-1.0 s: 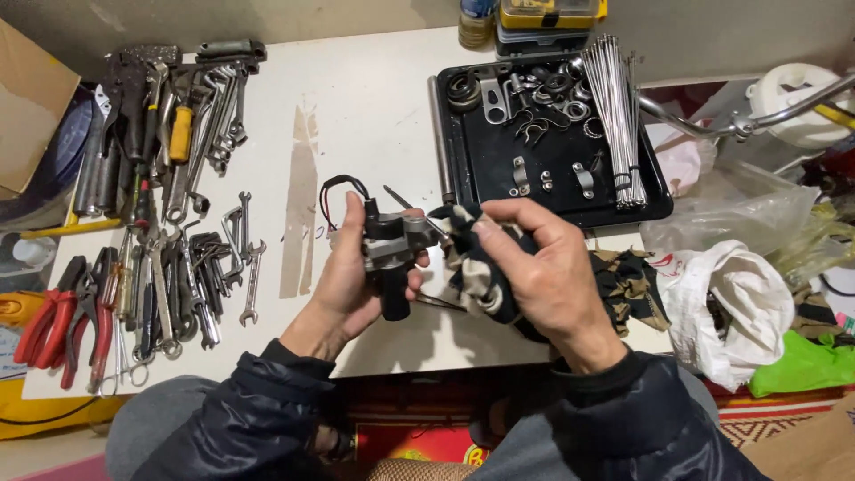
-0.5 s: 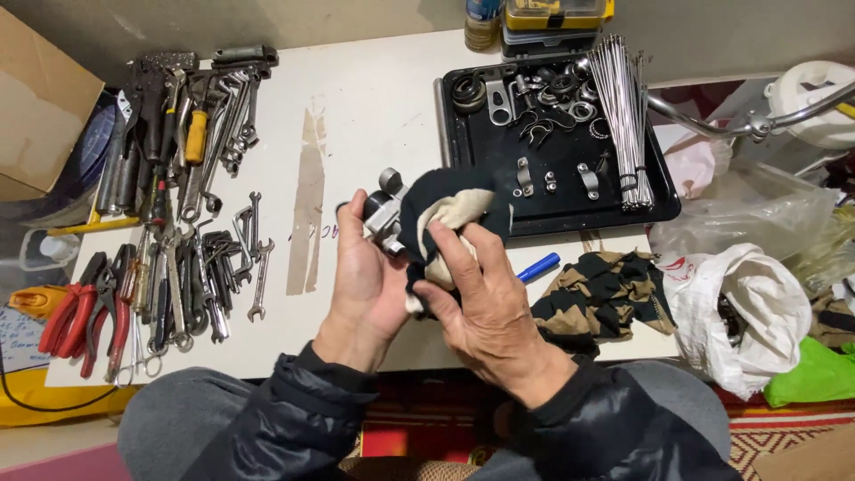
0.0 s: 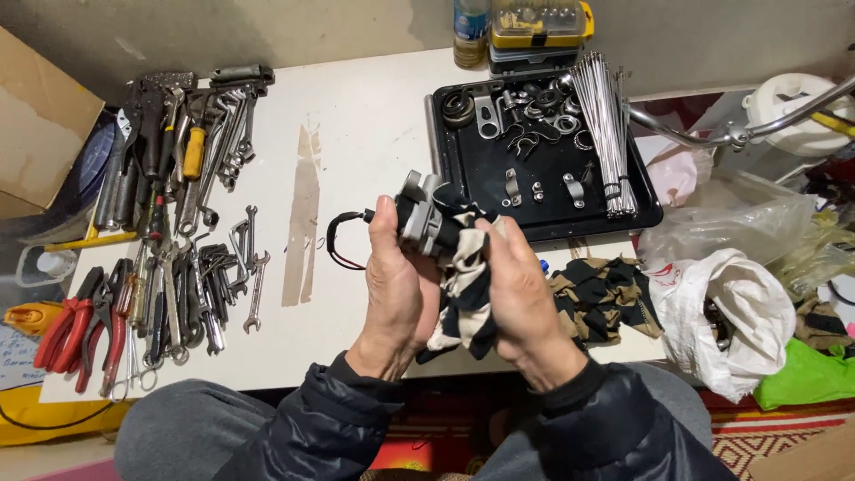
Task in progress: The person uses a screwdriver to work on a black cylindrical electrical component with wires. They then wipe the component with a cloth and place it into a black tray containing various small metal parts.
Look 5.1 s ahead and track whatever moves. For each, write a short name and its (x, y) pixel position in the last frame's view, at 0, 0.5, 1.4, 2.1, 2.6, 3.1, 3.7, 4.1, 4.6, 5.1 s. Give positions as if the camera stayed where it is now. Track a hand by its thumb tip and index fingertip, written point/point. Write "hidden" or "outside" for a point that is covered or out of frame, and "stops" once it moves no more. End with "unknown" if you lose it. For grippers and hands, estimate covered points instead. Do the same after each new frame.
black cylindrical component with metal bracket and wires: (427, 224) (434, 186) (481, 125) (489, 121) (489, 119) (478, 138) stops
black and cream patterned cloth: (465, 287) (470, 280) (494, 258) (507, 278) (470, 257) (442, 282) (437, 291) (422, 263) (364, 265) (326, 288)
left hand: (381, 190)/(436, 180) (382, 136)/(434, 154) (503, 128)/(451, 129) (512, 126)/(462, 118) (502, 130)/(462, 114) (383, 240)/(385, 233) (373, 327)/(373, 322) (385, 353)/(385, 348) (329, 368)/(353, 345) (183, 267)/(207, 262)
right hand: (481, 217)/(471, 229) (479, 227)/(469, 228) (471, 305)/(470, 282) (447, 296)/(441, 268) (466, 312)/(453, 306) (457, 305)/(452, 269) (474, 317)/(466, 288) (453, 300)/(444, 272) (395, 274)/(387, 262) (358, 301)/(356, 287)

